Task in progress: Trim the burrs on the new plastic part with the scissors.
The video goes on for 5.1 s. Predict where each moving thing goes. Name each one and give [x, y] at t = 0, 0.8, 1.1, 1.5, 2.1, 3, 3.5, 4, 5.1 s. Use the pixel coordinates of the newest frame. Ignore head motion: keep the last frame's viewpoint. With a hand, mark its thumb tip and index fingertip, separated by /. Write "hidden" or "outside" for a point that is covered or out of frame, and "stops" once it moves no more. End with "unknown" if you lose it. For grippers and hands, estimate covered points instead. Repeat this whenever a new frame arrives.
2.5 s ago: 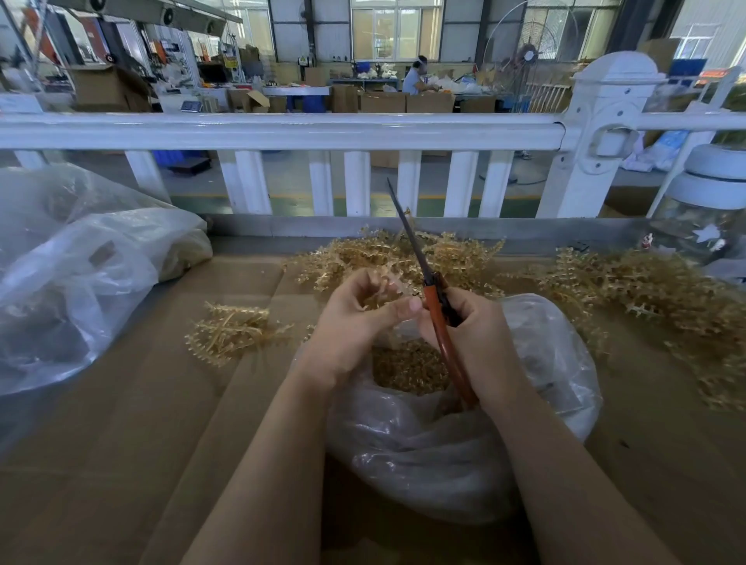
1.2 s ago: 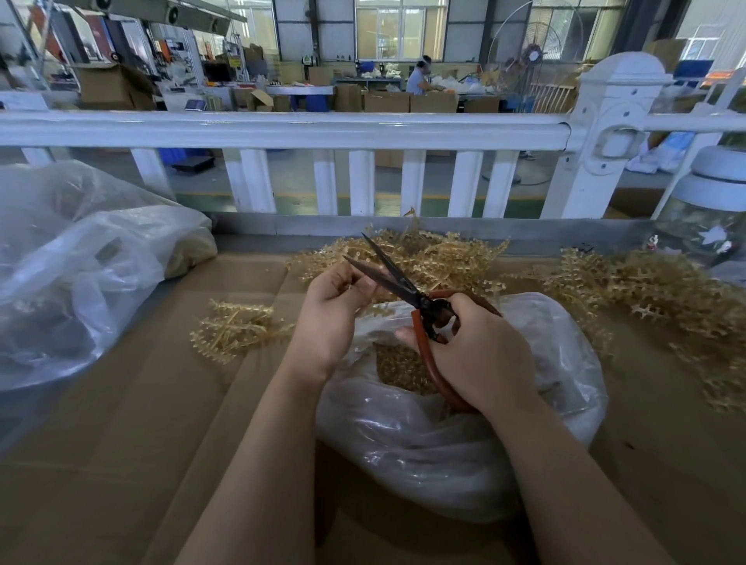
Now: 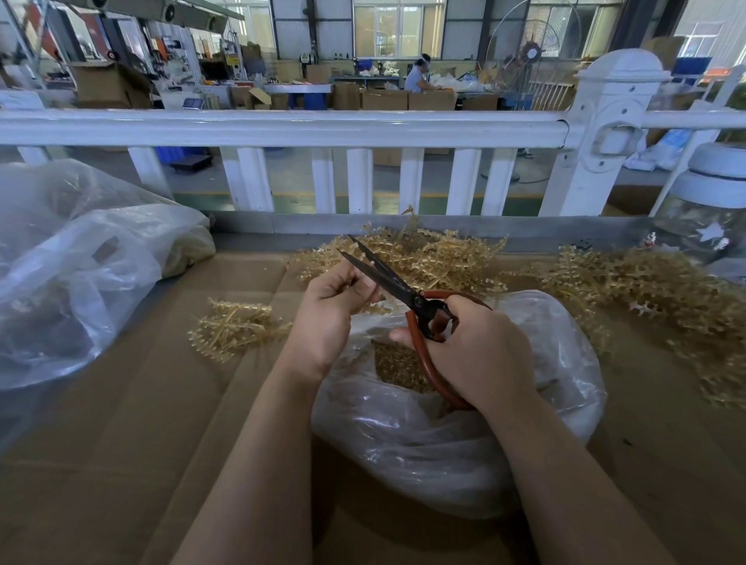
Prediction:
gold plastic sprig: [372, 290] [379, 289] [380, 289] [369, 287] [393, 296] [373, 293] [374, 295] [374, 294] [379, 298]
left hand: [369, 281]/[373, 295] [385, 291]/[394, 297] [380, 290]/[389, 298] [365, 279]/[374, 293] [397, 290]/[395, 296] [373, 283]/[387, 277] [373, 287]/[387, 289] [365, 277]/[378, 283] [376, 284]/[388, 294]
right hand: [389, 327]/[423, 325] [389, 331]/[426, 324] [387, 331]/[425, 325] [394, 320]/[433, 334] [411, 307]/[424, 332] [397, 324]/[437, 321] stops

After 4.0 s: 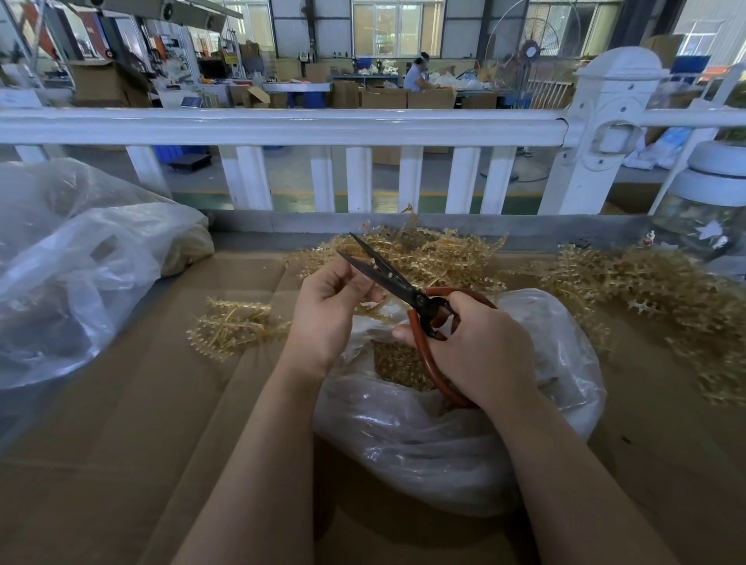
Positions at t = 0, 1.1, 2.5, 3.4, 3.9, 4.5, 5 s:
red-handled scissors: [422, 302] [424, 300] [424, 300] [446, 281] [482, 263] stops
gold plastic sprig: [373, 292] [379, 297] [382, 296] [396, 299] [406, 280] [407, 285] [379, 277]
left hand: [364, 275]/[378, 282] [375, 282]/[387, 292] [380, 287]/[393, 296] [411, 289]/[383, 250] [400, 281]/[394, 271] [415, 301]/[413, 295] [390, 281]/[389, 281]
right hand: [393, 325]/[430, 319] [396, 323]/[432, 316] [395, 323]/[432, 319] [415, 307]/[421, 317] [440, 282]/[439, 307] [438, 283]/[443, 300] [444, 277]/[442, 292]

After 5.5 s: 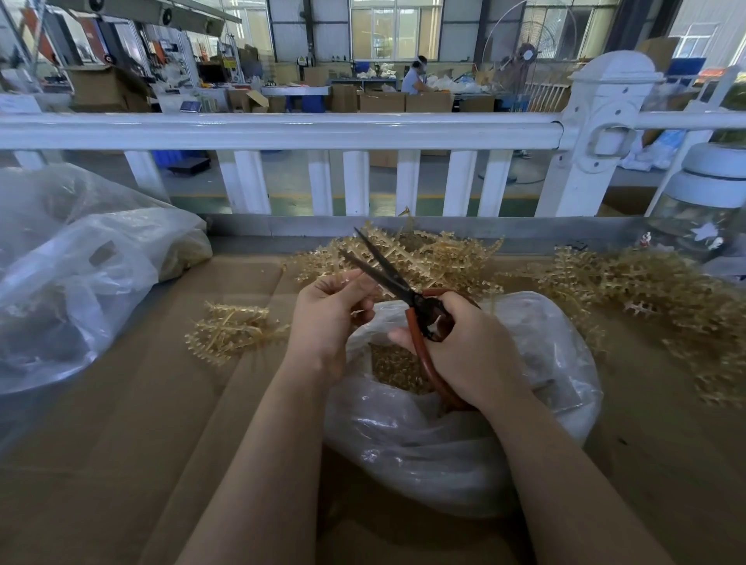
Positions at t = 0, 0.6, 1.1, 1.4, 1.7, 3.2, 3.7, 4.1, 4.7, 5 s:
gold plastic sprig: [362, 278] [373, 288] [375, 288] [374, 286] [372, 284] [379, 286] [378, 285] [363, 290] stops
right hand: [389, 327]/[421, 320] [391, 328]/[430, 317] [391, 326]/[431, 323] [392, 324]/[430, 324] [390, 323]/[439, 334] stops

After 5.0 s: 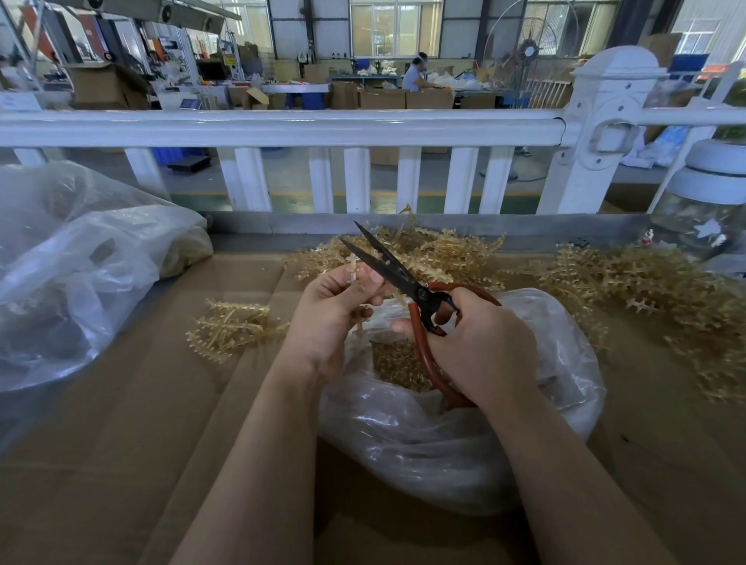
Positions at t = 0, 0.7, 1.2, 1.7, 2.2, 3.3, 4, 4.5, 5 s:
red-handled scissors: [422, 295] [426, 291] [432, 284] [442, 280] [414, 302] [419, 297] [435, 279] [452, 274] [458, 269]
gold plastic sprig: [365, 292] [360, 288] [390, 304] [395, 311] [373, 311] [379, 311] [391, 306] [401, 289] [391, 278]
left hand: [385, 276]/[389, 288] [361, 273]/[361, 274] [380, 278]/[382, 281] [380, 271]/[395, 277] [356, 263]/[367, 265] [365, 270]/[378, 271] [370, 267]/[381, 271] [381, 258]/[374, 268] [393, 277]/[400, 288]
right hand: [395, 316]/[442, 326] [402, 311]/[437, 333] [415, 301]/[422, 316] [423, 294]/[431, 320] [390, 323]/[426, 318] [394, 318]/[431, 328] [410, 299]/[421, 311] [425, 289]/[430, 304] [426, 282]/[441, 304]

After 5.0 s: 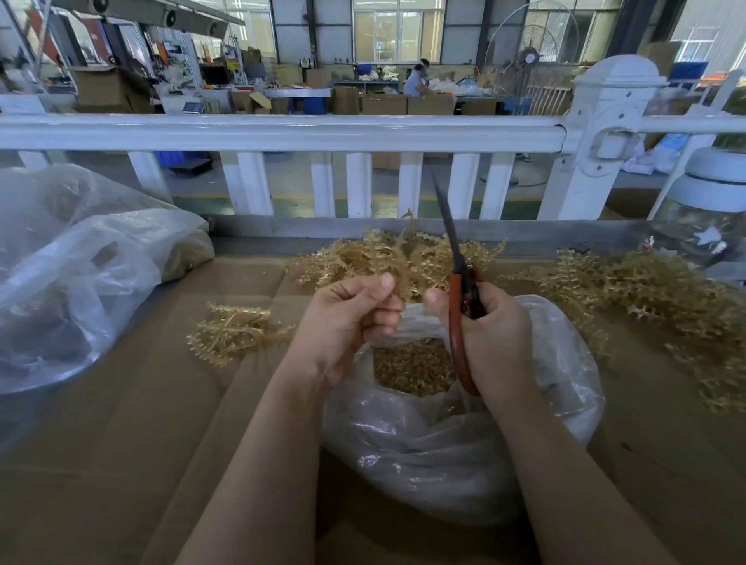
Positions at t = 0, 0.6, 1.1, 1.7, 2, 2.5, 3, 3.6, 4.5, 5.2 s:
red-handled scissors: [459, 275] [419, 304] [419, 306] [419, 306] [421, 304] [420, 302] [436, 286] [432, 288] [422, 304] [422, 302]
gold plastic sprig: [393, 283] [350, 256] [346, 258] [347, 258] [355, 256] [356, 258] [394, 295] [395, 291] [363, 270] [363, 271]
left hand: [395, 283]/[402, 293] [372, 283]/[375, 273] [372, 282]/[374, 274] [371, 281]/[372, 269] [377, 290]/[381, 283] [381, 289]/[380, 279] [417, 317]/[410, 307] [402, 297]/[400, 304] [371, 281]/[382, 285] [370, 283]/[376, 289]
right hand: [428, 288]/[442, 310] [393, 327]/[426, 322] [394, 325]/[434, 330] [393, 330]/[431, 334] [395, 324]/[440, 334] [395, 321]/[436, 334] [417, 303]/[424, 322] [419, 303]/[424, 315] [405, 317]/[440, 330] [397, 321]/[439, 326]

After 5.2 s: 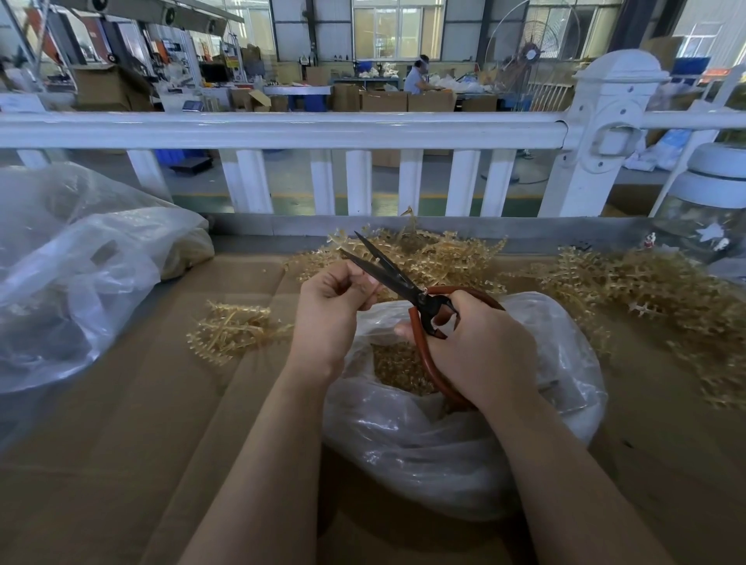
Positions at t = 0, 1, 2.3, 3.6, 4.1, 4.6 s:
red-handled scissors: [422, 301] [421, 299] [431, 287] [422, 299] stops
gold plastic sprig: [362, 269] [373, 277] [400, 295] [387, 288] stops
left hand: [370, 281]/[376, 287] [382, 282]/[385, 289] [403, 293]/[389, 297] [380, 287]/[379, 282] [382, 284]/[385, 278] [368, 267]/[376, 270]
right hand: [397, 320]/[439, 324] [395, 319]/[435, 333] [421, 305]/[423, 312] [398, 317]/[441, 330] stops

